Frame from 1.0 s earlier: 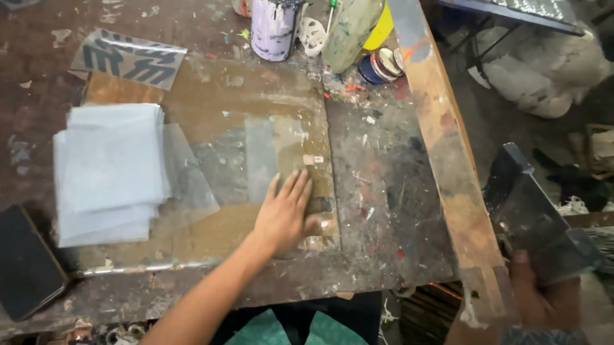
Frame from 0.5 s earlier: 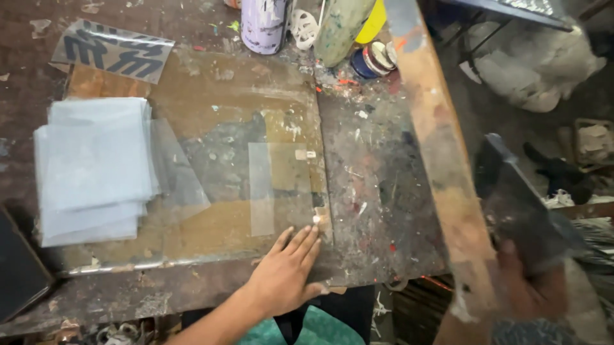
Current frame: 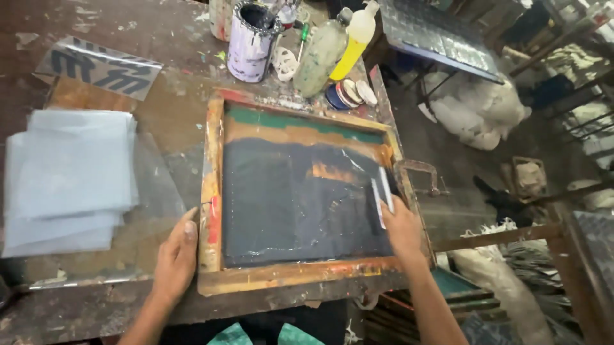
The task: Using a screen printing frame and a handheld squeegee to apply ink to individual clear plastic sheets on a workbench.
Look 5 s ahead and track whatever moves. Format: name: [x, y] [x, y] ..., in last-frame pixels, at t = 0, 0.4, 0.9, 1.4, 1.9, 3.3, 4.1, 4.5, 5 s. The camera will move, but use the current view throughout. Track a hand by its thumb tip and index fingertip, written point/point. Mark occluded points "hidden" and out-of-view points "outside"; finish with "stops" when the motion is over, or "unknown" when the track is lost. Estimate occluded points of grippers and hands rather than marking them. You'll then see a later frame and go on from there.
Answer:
wooden screen printing frame: [307, 192] [304, 194] [306, 194] [307, 194] [308, 192] [362, 150] [404, 177] [403, 181] [368, 190]
handheld squeegee: [383, 195] [332, 206] [336, 211] [329, 246] [254, 172] [427, 211] [477, 209] [473, 206] [424, 204]
clear plastic sheet: hidden hidden hidden hidden hidden [301, 177] [76, 86] stops
clear plastic sheet: [155, 184] [155, 184] [155, 184] [155, 184] [155, 184] [155, 184] [236, 216] [254, 162] [257, 204]
left hand: [191, 223]/[193, 209] [203, 224]/[198, 208] [205, 223]/[196, 207] [213, 244]/[196, 223] [242, 191]/[239, 173] [276, 217]/[274, 213] [282, 288]/[258, 249] [291, 226]/[280, 187] [288, 272]/[278, 228]
right hand: [380, 202]/[383, 197] [365, 213]/[344, 200] [325, 224]/[333, 217] [352, 264]/[341, 242] [275, 190]/[263, 173] [432, 264]/[437, 249] [469, 245]/[468, 240] [458, 236]/[472, 221] [426, 235]/[432, 230]

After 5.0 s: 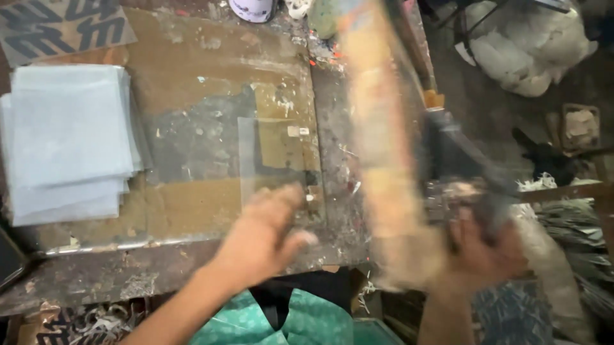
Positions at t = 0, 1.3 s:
wooden screen printing frame: [398, 153] [332, 133]
handheld squeegee: [465, 172] [279, 221]
left hand: [306, 240]/[295, 193] [262, 245]/[258, 219]
right hand: [463, 208]/[471, 203] [308, 237]/[290, 214]

